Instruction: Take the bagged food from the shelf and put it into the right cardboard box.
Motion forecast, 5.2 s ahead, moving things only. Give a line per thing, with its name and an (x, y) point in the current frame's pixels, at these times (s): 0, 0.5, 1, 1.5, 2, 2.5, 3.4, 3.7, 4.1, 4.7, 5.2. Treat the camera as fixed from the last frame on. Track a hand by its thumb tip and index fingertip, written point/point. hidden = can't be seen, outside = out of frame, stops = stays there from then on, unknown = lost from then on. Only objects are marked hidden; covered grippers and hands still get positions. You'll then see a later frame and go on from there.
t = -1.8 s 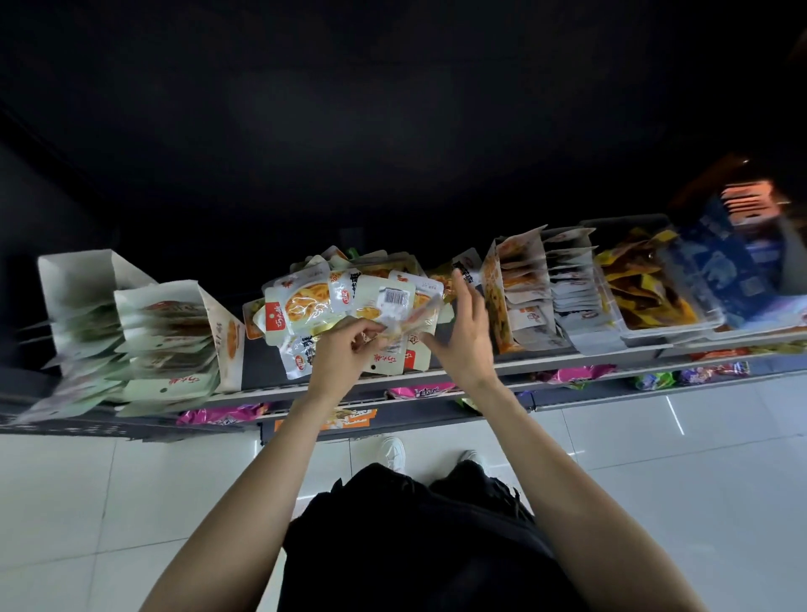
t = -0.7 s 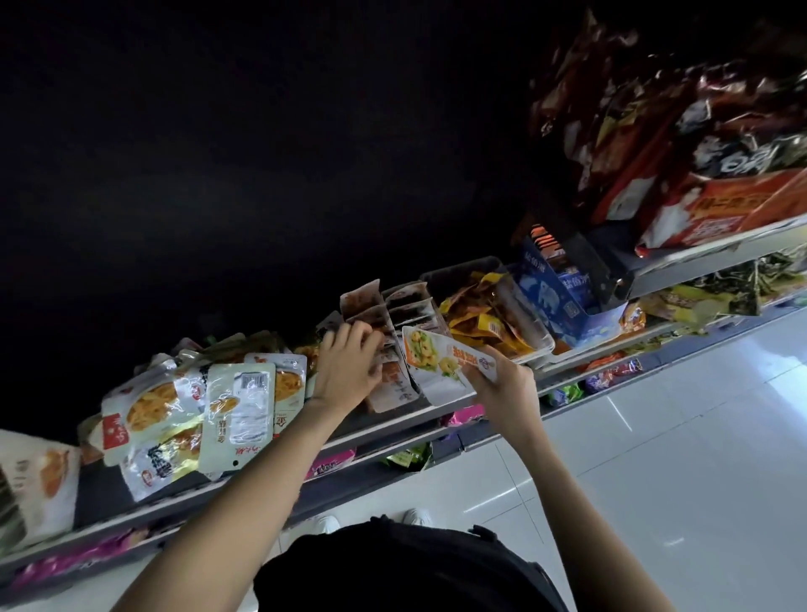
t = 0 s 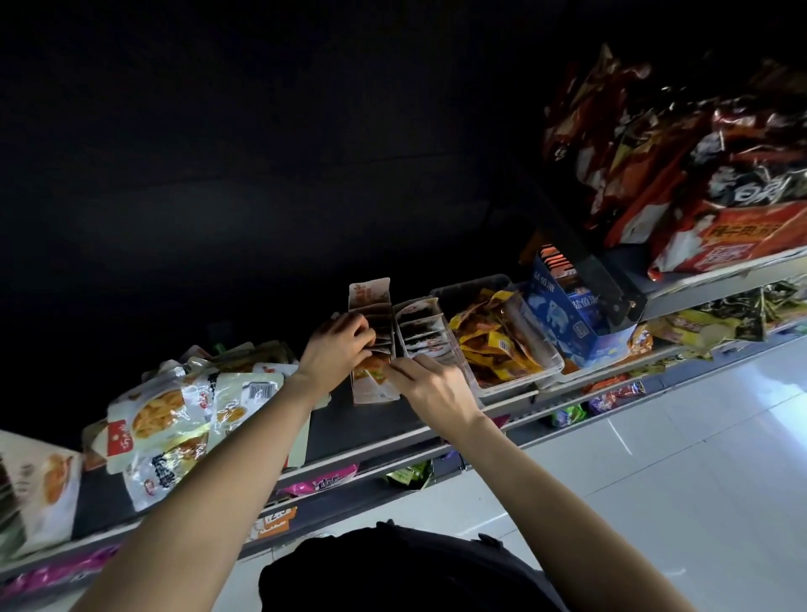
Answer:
small orange and white snack packet: (375, 366) (373, 373) (385, 390) hidden hidden hidden hidden hidden hidden hidden hidden
pale green enoki mushroom pouch: (245, 400) (245, 400) (245, 400) (248, 418) (241, 411) (225, 436) outside outside outside hidden hidden
left hand: (367, 356)/(363, 346) (367, 369)/(348, 341) (373, 400)/(365, 366) (248, 453)/(223, 431) (223, 429)/(223, 432) (101, 499)/(107, 478) outside outside outside (123, 495)/(108, 475) (144, 476)/(135, 471)
right hand: (414, 377)/(391, 370) (410, 409)/(388, 386) (400, 440)/(398, 429) (294, 443)/(296, 414) (239, 472)/(259, 413) (261, 432)/(258, 428) outside outside outside (216, 468)/(199, 454) (214, 470)/(213, 455)

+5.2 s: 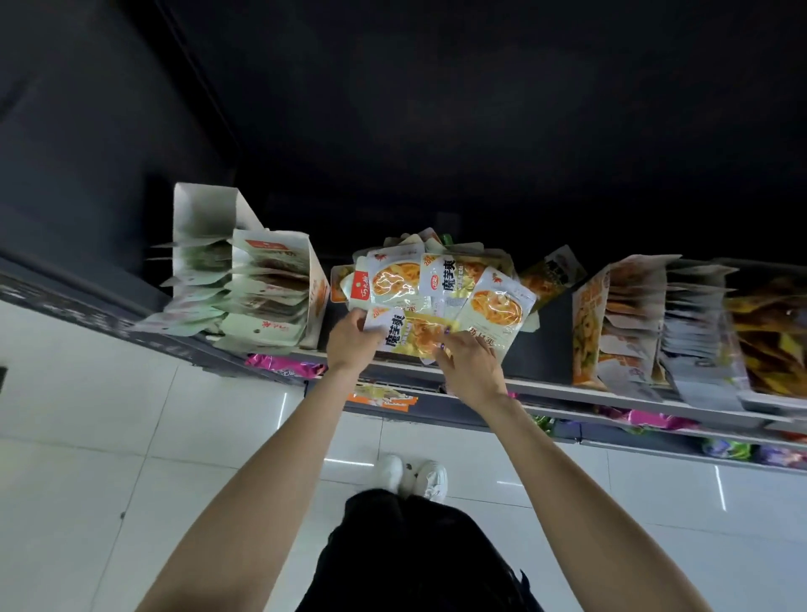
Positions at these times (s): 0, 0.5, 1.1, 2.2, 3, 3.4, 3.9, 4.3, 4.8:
yellow and white konjac snack packet: (409, 333) (611, 370) (792, 304) hidden hidden hidden hidden hidden hidden
pale green enoki mushroom pouch: (492, 318) (492, 318) (492, 318) (492, 318) (499, 311) (470, 301) (363, 261) (296, 193) (267, 258)
left hand: (385, 326)/(373, 319) (631, 376)/(630, 355) (679, 309)/(675, 284) (647, 319)/(636, 308) (479, 322)/(466, 305) (486, 353)/(469, 336) (219, 337)/(227, 313) (246, 284)/(238, 237) (240, 277)/(251, 270)
right hand: (438, 347)/(434, 333) (613, 380)/(633, 361) outside (751, 326)/(744, 303) (484, 340)/(506, 325) (493, 350)/(493, 347) (396, 285)/(401, 270) (325, 214)/(330, 206) (289, 239)/(266, 229)

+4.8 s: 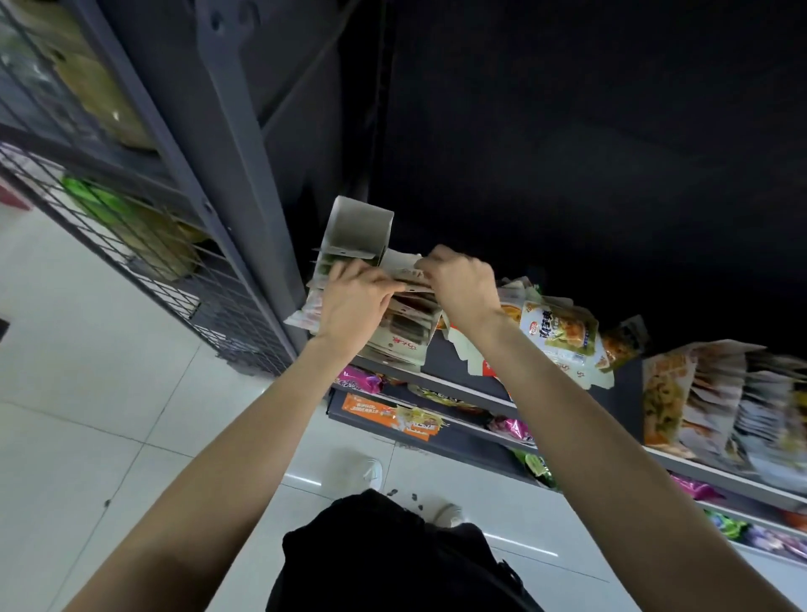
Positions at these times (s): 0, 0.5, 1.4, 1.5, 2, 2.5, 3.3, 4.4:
pale green enoki mushroom pouch: (494, 351) (494, 351) (529, 329) (549, 300) (462, 254) (412, 274) (404, 281) hidden
pale green enoki mushroom pouch: (474, 326) (474, 326) (474, 326) (474, 326) (474, 326) (474, 326) (474, 326) (483, 345)
left hand: (387, 293)/(400, 289) (491, 344)/(481, 337) (531, 365)/(524, 372) (503, 356)/(497, 365) (410, 280)/(408, 268) (398, 299)/(406, 293) (389, 297)/(400, 294) (477, 352)/(465, 326)
right hand: (446, 269)/(422, 256) (528, 336)/(527, 323) (557, 338)/(566, 331) (579, 314)/(591, 308) (510, 246)/(496, 240) (433, 262)/(399, 224) (445, 275)/(423, 264) (513, 388)/(507, 373)

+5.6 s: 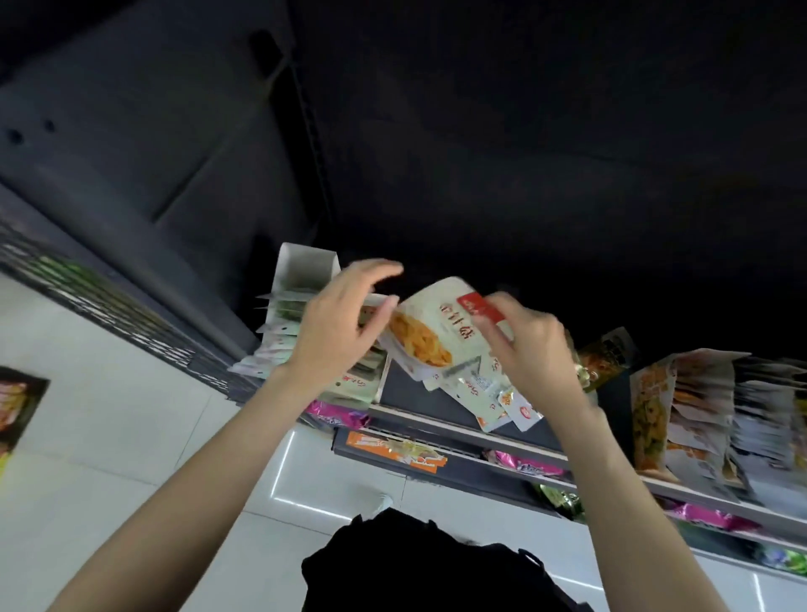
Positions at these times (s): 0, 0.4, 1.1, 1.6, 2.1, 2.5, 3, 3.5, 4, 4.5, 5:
pale green enoki mushroom pouch: (441, 328) (396, 268) (336, 297) hidden hidden hidden hidden hidden hidden hidden hidden
yellow and white konjac snack packet: (522, 366) (522, 366) (522, 366) (544, 391) (584, 406) outside outside outside hidden hidden hidden
olive and white konjac snack packet: (605, 358) (605, 358) (605, 358) (605, 358) (605, 358) (605, 358) (605, 358) (605, 358) (605, 358) (601, 372) (597, 398)
left hand: (393, 295)/(395, 267) (345, 327)/(352, 321) (343, 324)/(348, 318) (492, 400)/(483, 374) (564, 402)/(562, 399) (734, 436)/(726, 413) (676, 426)/(671, 385) (663, 420)/(665, 388) (592, 413)/(595, 386) (562, 414)/(566, 386) (588, 425)/(574, 407)
right hand: (472, 312)/(477, 304) (450, 274)/(446, 276) (371, 312)/(362, 293) (537, 419)/(536, 393) (571, 427)/(570, 383) outside outside outside (707, 446)/(691, 415) (579, 418)/(592, 384) (605, 446)/(602, 424)

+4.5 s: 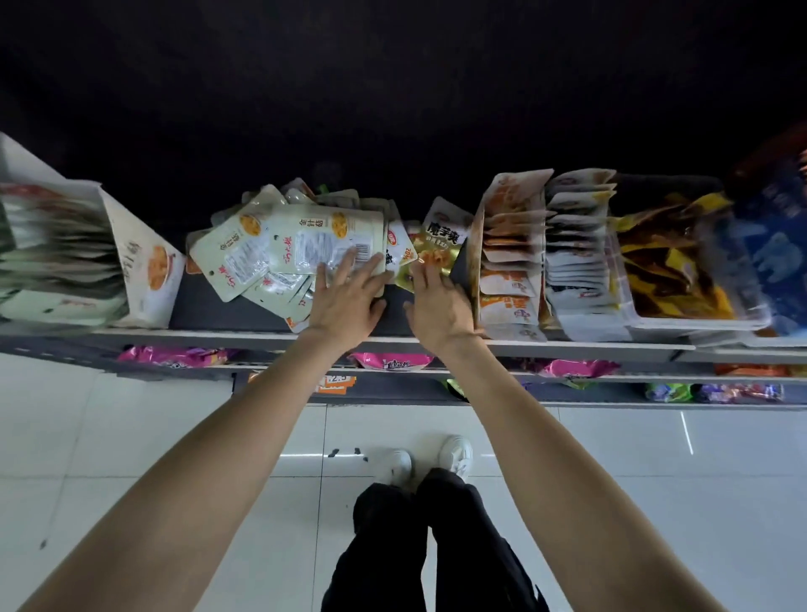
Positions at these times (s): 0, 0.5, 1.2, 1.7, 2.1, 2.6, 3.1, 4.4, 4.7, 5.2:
olive and white konjac snack packet: (434, 244) (429, 273) (547, 283) (630, 214) (580, 201) hidden hidden hidden hidden hidden
pale green enoki mushroom pouch: (327, 241) (327, 241) (327, 241) (327, 241) (327, 241) (327, 241) (328, 249) (155, 188) (100, 154) (100, 208)
left hand: (385, 298)/(391, 266) (415, 303)/(404, 288) (479, 249)/(501, 242) (546, 273)/(560, 229) (544, 274)/(560, 231) (541, 264)/(556, 230) (298, 277)/(264, 265) outside (8, 222)/(30, 209) (15, 240)/(15, 230)
right hand: (406, 297)/(419, 258) (425, 319)/(425, 297) (601, 292)/(600, 281) (738, 204)/(698, 192) (643, 203)/(601, 182) (620, 238)/(600, 205) (362, 288)/(346, 242) (113, 196)/(108, 176) (48, 157)/(40, 143) (78, 213)/(31, 197)

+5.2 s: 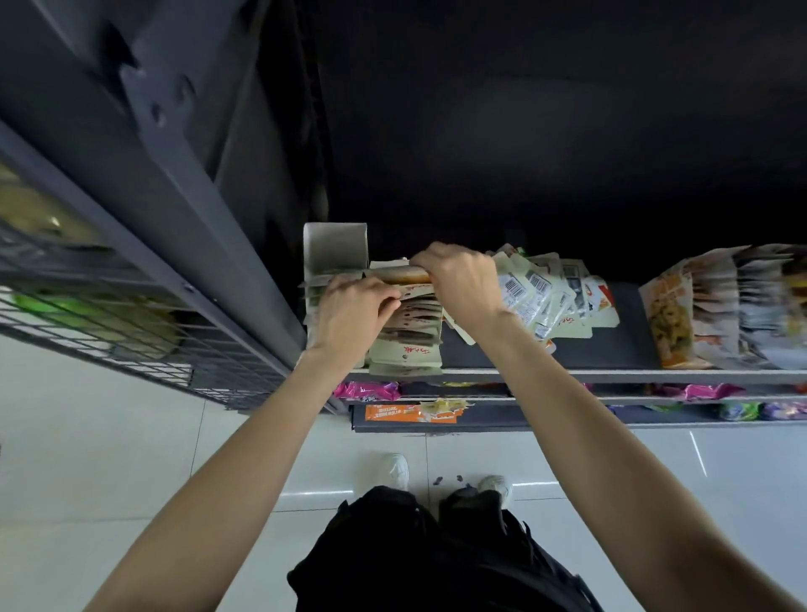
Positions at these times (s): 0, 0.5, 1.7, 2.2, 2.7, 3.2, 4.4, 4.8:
pale green enoki mushroom pouch: hidden hidden (475, 290) (506, 318) (512, 316) (570, 287) (401, 283) hidden
left hand: (396, 303)/(395, 296) (395, 314)/(392, 294) (506, 351)/(501, 314) (485, 353)/(501, 314) (489, 329)/(488, 295) (548, 241)/(551, 239) (394, 305)/(399, 300) (480, 318)/(487, 296)
right hand: (442, 283)/(418, 272) (445, 287)/(418, 274) (504, 329)/(494, 292) (530, 345)/(520, 310) (532, 352)/(519, 310) (592, 288)/(588, 290) (435, 269)/(407, 266) (511, 283)/(497, 270)

